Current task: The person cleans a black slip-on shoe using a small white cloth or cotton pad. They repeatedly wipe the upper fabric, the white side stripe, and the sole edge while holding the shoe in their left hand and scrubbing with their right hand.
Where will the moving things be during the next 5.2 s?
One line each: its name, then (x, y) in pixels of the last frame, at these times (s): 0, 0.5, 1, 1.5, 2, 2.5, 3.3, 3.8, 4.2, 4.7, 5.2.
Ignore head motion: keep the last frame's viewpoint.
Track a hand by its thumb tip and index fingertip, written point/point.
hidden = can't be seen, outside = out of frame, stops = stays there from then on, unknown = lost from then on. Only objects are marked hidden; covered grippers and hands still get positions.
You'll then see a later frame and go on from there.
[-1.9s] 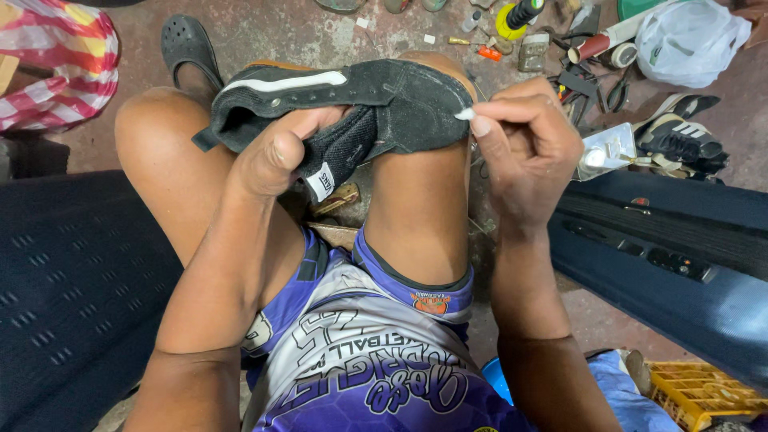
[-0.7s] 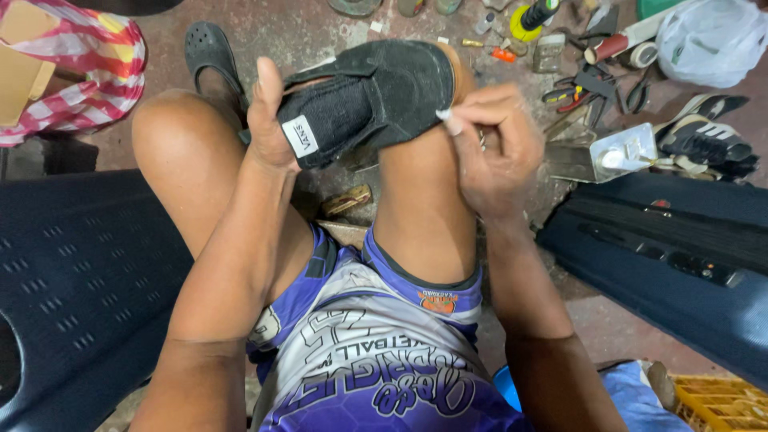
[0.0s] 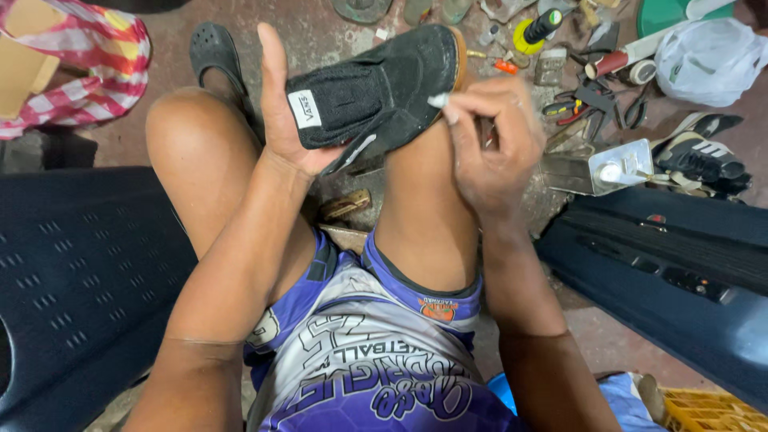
black sneaker with white stripe and gum sole: (374, 94) (380, 91) (387, 97) (370, 103) (364, 108) (364, 107) (340, 84) (374, 76) (374, 74) (382, 86) (391, 88)
small white cotton pad: (438, 101) (434, 92) (468, 56) (470, 61) (468, 79) (479, 135) (431, 116) (424, 96) (434, 124) (433, 117) (467, 159)
left hand: (250, 20)/(387, 61) (250, 10)/(398, 51) (265, 28)/(394, 63) (291, 109)/(376, 107) (323, 148)/(366, 132) (298, 120)/(357, 109) (384, 123)/(392, 131) (401, 96)/(407, 95) (398, 82)/(397, 94) (401, 71)/(387, 99) (380, 48)/(390, 66)
right hand: (453, 95)/(462, 93) (447, 93)/(452, 91) (480, 56)/(484, 56) (493, 59)/(494, 59) (492, 72)/(495, 74) (495, 126)/(501, 126) (446, 112)/(453, 111) (437, 91)/(440, 87) (444, 120)/(452, 115) (443, 111)/(451, 109) (468, 155)/(480, 147)

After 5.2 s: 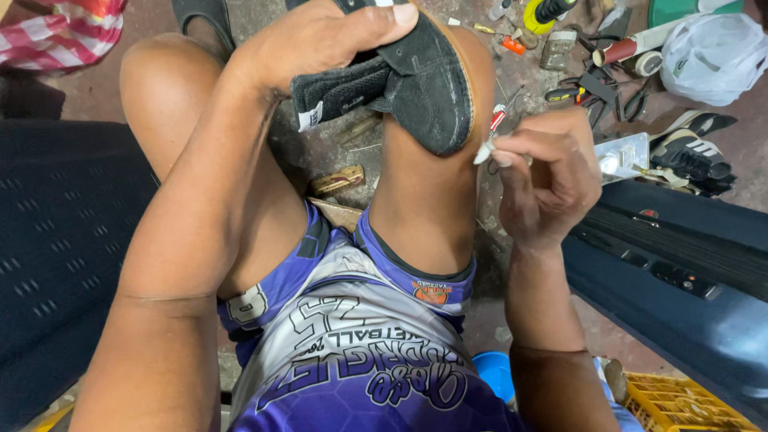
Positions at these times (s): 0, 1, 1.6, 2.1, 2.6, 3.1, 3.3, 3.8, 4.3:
black sneaker with white stripe and gum sole: (408, 72) (386, 62) (373, 56) (361, 62) (351, 51) (302, 31) (323, 50) (396, 51) (437, 5)
small white cotton pad: (484, 152) (470, 140) (450, 123) (427, 117) (430, 151) (633, 89) (628, 97) (545, 79) (513, 66)
left hand: (401, 28)/(408, 48) (366, 3)/(378, 27) (388, 67)/(398, 84) (406, 106)/(417, 109) (389, 85)/(404, 91) outside/(323, 35) (318, 22)/(332, 51) (357, 50)/(388, 62) (432, 30)/(437, 35)
right hand: (486, 148)/(498, 141) (483, 133)/(492, 133) (462, 114)/(472, 113) (443, 108)/(450, 104) (440, 137)/(446, 130) (630, 90)/(642, 88) (626, 99)/(630, 96) (543, 82)/(546, 73) (512, 62)/(515, 61)

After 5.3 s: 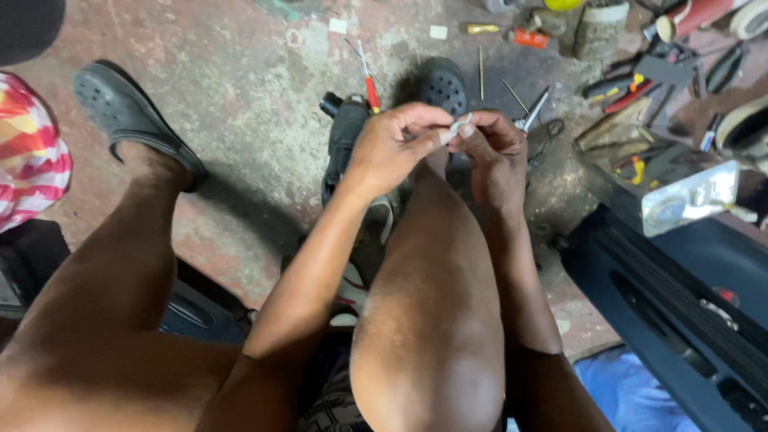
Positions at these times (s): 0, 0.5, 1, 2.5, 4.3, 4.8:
small white cotton pad: (460, 126) (449, 131) (449, 123) (466, 91) (401, 71) (442, 89)
left hand: (444, 134)/(447, 121) (440, 138)/(446, 115) (437, 127)/(442, 106) (401, 65)/(383, 33) (370, 134)/(362, 99) unknown
right hand: (461, 119)/(460, 113) (464, 117)/(460, 114) (446, 115)/(445, 112) (462, 83)/(466, 76) (402, 66)/(397, 62) (449, 79)/(447, 79)

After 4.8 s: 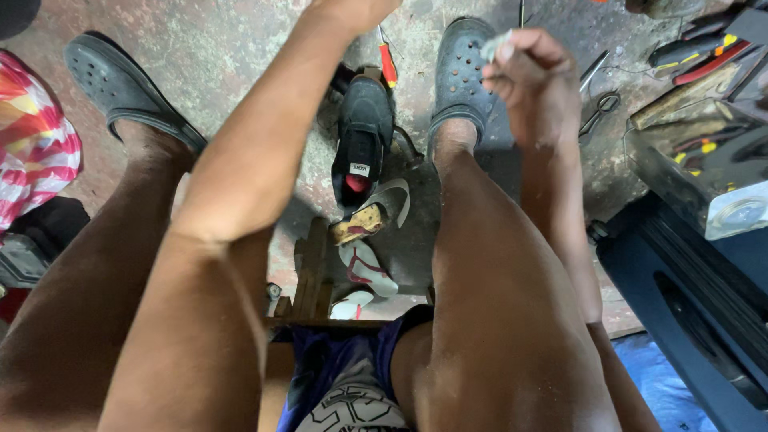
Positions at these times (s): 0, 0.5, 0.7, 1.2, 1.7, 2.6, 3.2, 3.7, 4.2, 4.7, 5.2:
black sneaker with white stripe and gum sole: (362, 138) (362, 138) (362, 138) (364, 135) (238, 395) outside outside outside outside outside outside
small white cotton pad: (493, 48) (523, 81) (539, 81) (572, 161) (745, 345) outside outside outside outside outside outside
right hand: (504, 35)/(502, 36) (532, 76)/(533, 73) (549, 80)/(551, 79) (581, 153)/(577, 155) (759, 357)/(747, 339) outside outside outside outside outside outside

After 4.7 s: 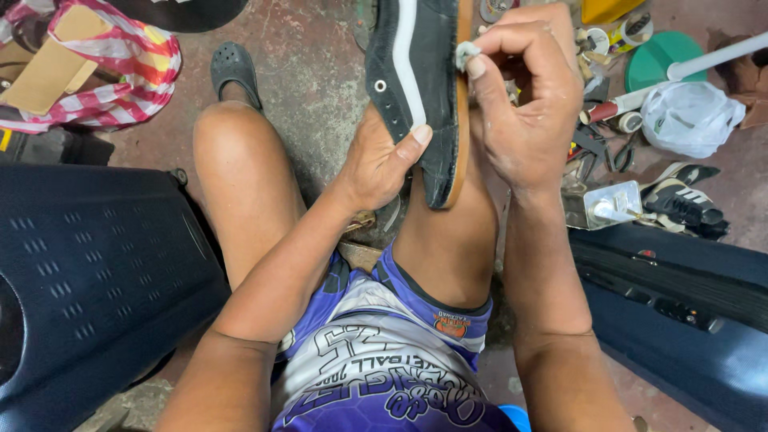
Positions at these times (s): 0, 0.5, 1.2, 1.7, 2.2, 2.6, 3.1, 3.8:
black sneaker with white stripe and gum sole: (422, 86) (424, 85) (426, 76) (423, 73) (427, 78) (439, 83) (440, 93) (431, 99)
small white cotton pad: (466, 54) (454, 68) outside (448, 7) (444, 81) (449, 121) (441, 155) (457, 200)
left hand: (422, 127)/(437, 101) (416, 123)/(431, 93) (415, 116)/(421, 73) (413, 114)/(422, 73) (414, 111)/(428, 73) (421, 106)/(429, 61) (421, 87)/(428, 50) (411, 70)/(419, 54)
right hand: (464, 55)/(471, 54) (458, 79)/(464, 73) (484, 5)/outside (472, 25)/(469, 18) (458, 83)/(462, 79) (458, 121)/(463, 118) (448, 155)/(453, 156) (457, 197)/(461, 193)

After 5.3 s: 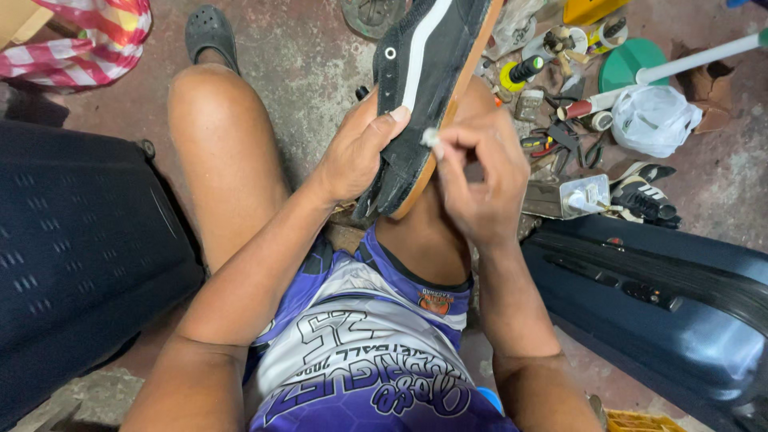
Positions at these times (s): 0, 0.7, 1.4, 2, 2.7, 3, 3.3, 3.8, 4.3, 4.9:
black sneaker with white stripe and gum sole: (426, 90) (426, 88) (423, 94) (422, 103) (430, 108) (439, 104) (426, 105) (433, 103) (422, 107) (405, 105)
small white cotton pad: (430, 138) (465, 52) (421, 160) (441, 130) (404, 199) (511, 40) (452, 95) (503, 40) (461, 90) (446, 120)
left hand: (401, 112)/(422, 90) (397, 114)/(422, 98) (383, 86)/(415, 75) (393, 87)/(421, 86) (409, 81)/(437, 57) (422, 76)/(447, 40) (408, 67)/(434, 41) (407, 86)/(430, 48) (401, 86)/(425, 50) (387, 73)/(413, 41)
right hand: (440, 140)/(447, 138) (472, 60)/(478, 59) (433, 151)/(434, 143) (441, 140)/(446, 136) (420, 193)/(421, 186) (513, 55)/(518, 54) (472, 87)/(473, 86) (501, 55)/(508, 55) (472, 87)/(478, 80) (455, 114)/(460, 108)

